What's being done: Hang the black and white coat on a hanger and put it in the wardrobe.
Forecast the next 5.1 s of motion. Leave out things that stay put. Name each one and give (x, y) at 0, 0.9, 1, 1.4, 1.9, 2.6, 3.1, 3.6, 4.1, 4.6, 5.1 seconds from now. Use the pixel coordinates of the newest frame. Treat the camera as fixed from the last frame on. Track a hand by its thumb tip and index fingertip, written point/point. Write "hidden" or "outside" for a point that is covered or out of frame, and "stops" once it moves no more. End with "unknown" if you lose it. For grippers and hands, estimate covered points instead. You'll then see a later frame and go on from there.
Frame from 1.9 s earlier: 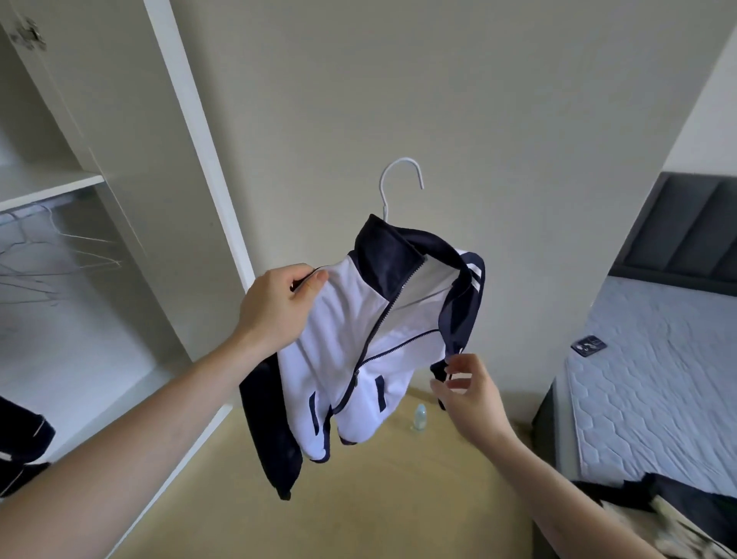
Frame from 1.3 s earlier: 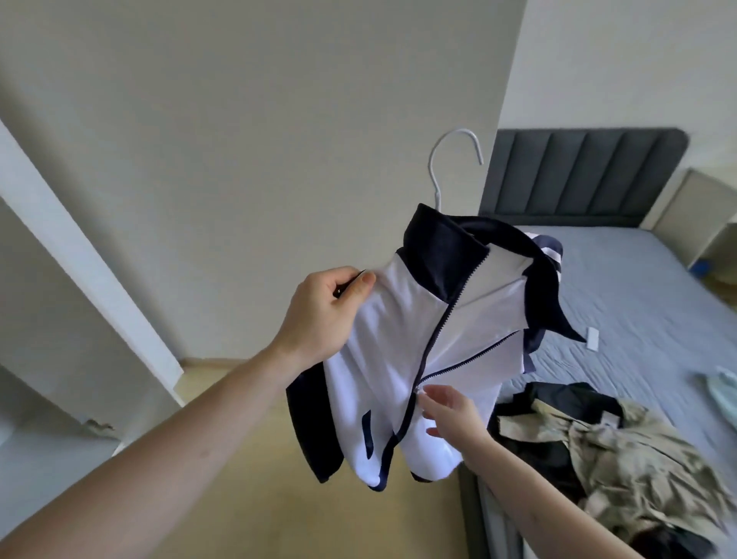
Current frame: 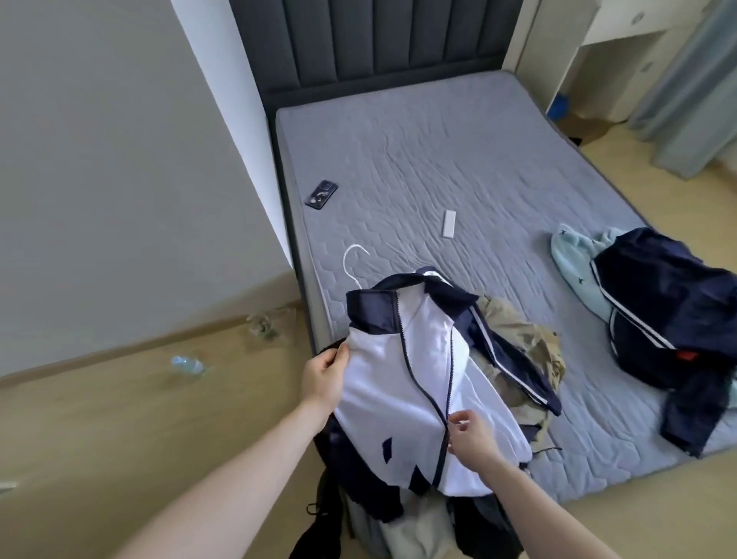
black and white zip jacket: (415, 392) (407, 381) (406, 380) (408, 382) (408, 386) (409, 386) (405, 381) stops
white wire hanger: (355, 279) (308, 329) stops
left hand: (346, 348)/(341, 375) (334, 378)/(338, 366) (354, 396)/(362, 385) (375, 399)/(372, 396) (371, 406)/(370, 402) (376, 404)/(373, 402) (371, 397)/(369, 392) (374, 399)/(372, 402) (370, 396)/(373, 396) (368, 399)/(367, 400) (366, 406)/(361, 410)
right hand: (454, 426)/(450, 423) (375, 406)/(376, 401) (375, 407)/(376, 402) (378, 421)/(382, 408) (373, 425)/(385, 416) (381, 418)/(385, 420) (384, 420)/(387, 420) (380, 423)/(382, 420) stops

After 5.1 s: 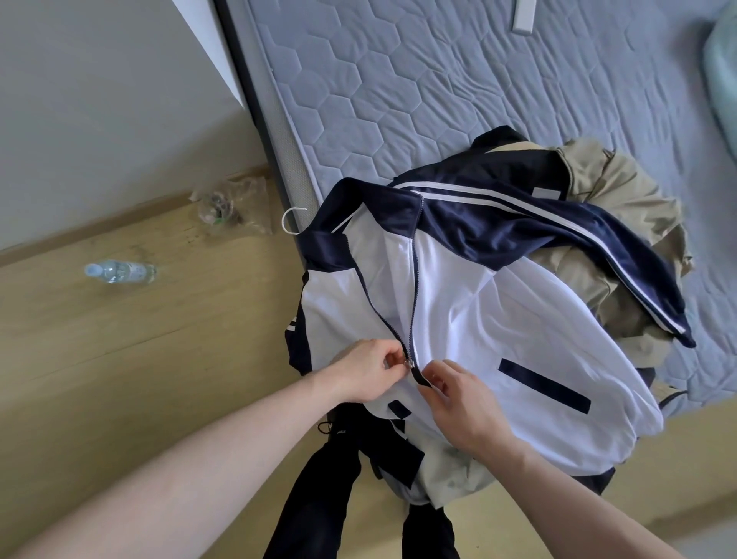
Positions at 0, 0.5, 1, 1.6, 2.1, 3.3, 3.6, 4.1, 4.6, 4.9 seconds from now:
black and white zip jacket: (469, 323) (461, 314) (460, 318) (460, 320) (447, 307) hidden hidden hidden hidden hidden
white wire hanger: (289, 226) (289, 226) (289, 226) (289, 226) (262, 222) hidden hidden hidden hidden hidden
left hand: (405, 363)/(397, 370) (330, 265)/(330, 264) (344, 291)/(339, 291) (306, 261)/(283, 253) (280, 297)/(270, 321) unknown
right hand: (424, 386)/(430, 389) (421, 363)/(435, 368) (425, 376)/(439, 382) (435, 386)/(449, 393) (423, 356)/(431, 339) unknown

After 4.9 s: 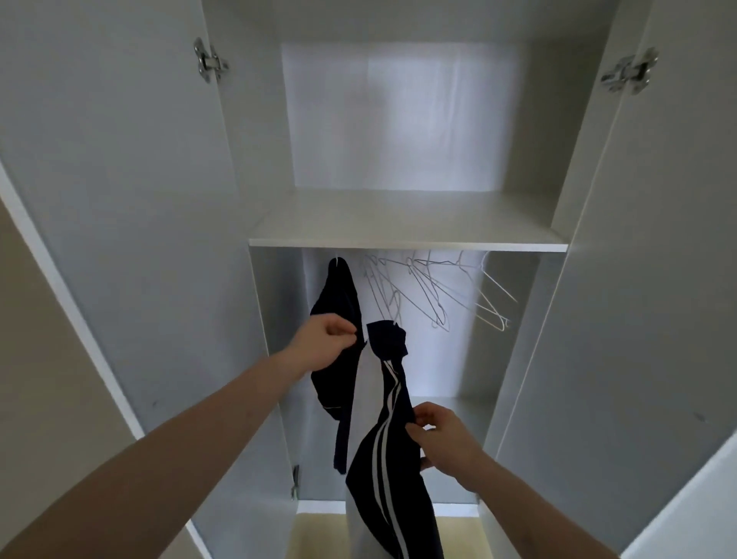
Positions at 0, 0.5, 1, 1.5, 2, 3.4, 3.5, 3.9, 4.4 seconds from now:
black and white zip jacket: (386, 444) (352, 385) (357, 349) (351, 329) (340, 329) (350, 328) stops
white wire hanger: (397, 313) (367, 280) (360, 258) hidden hidden hidden hidden hidden hidden
white wire hanger: hidden hidden hidden hidden hidden (371, 294) (371, 293) (370, 294) (384, 315)
left hand: (355, 339)/(356, 332) (305, 223)/(310, 213) (321, 227)/(313, 216) (322, 226)/(317, 221) (321, 227)/(317, 223) (319, 227)/(317, 221) (319, 227)/(317, 221) (321, 226)/(318, 224) (328, 238)/(332, 227)
right hand: (409, 425)/(404, 423) (377, 363)/(372, 363) (372, 324)/(367, 325) (357, 303)/(355, 304) (349, 290)/(348, 291) (371, 303)/(369, 311) (372, 301)/(369, 309) (373, 308)/(368, 313) (401, 353)/(395, 361)

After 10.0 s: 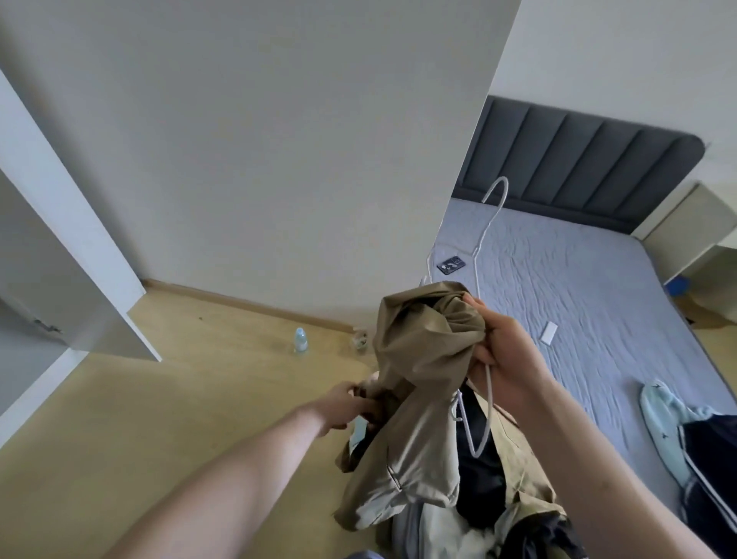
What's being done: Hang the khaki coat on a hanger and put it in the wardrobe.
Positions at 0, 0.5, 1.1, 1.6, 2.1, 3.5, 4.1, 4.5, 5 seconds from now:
khaki coat: (415, 398) (425, 397) (372, 397) (279, 406) (348, 413) (306, 444) (261, 400) (285, 387) (292, 381)
white wire hanger: (472, 294) (478, 311) (538, 349) (377, 366) (385, 333) (362, 405) (338, 332) (360, 268) (375, 286)
left hand: (379, 409)/(366, 394) (393, 405)/(388, 420) (325, 300)/(324, 314) (318, 275)/(332, 272) (336, 289)/(351, 283) (267, 317)/(255, 324) (230, 269)/(229, 288) (209, 342)/(222, 311) (216, 293)/(228, 305)
right hand: (465, 298)/(473, 311) (464, 300)/(472, 314) (507, 362)/(531, 372) (327, 398)/(359, 388) (359, 360)/(365, 369) (355, 448)/(374, 448) (313, 357)/(326, 353) (347, 313)/(370, 299) (373, 312)/(386, 328)

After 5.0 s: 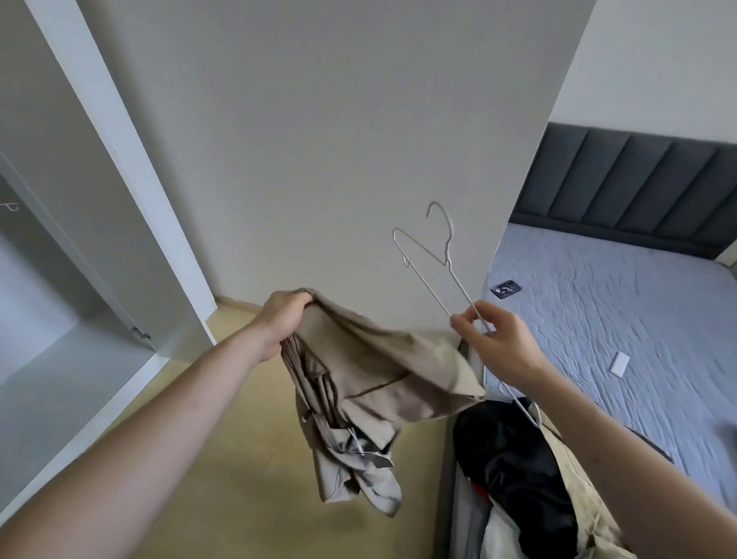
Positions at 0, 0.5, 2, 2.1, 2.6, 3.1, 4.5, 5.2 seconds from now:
khaki coat: (363, 386) (288, 416) (298, 348) (293, 347) (304, 357) (320, 348) (319, 336) (326, 325)
white wire hanger: (455, 294) (425, 339) (411, 356) (404, 361) (412, 332) (368, 342) (412, 271) (421, 190)
left hand: (310, 299)/(320, 309) (294, 289)/(299, 299) (281, 229)/(298, 227) (284, 226)/(301, 227) (266, 204)/(292, 201) (328, 179)/(347, 170) (343, 213)/(314, 225) (336, 147)/(300, 167)
right hand: (454, 317)/(464, 332) (474, 343)/(459, 366) (459, 359)/(451, 387) (450, 358)/(444, 387) (456, 338)/(449, 364) (397, 358)/(397, 383) (428, 289)/(437, 283) (374, 310)/(371, 343)

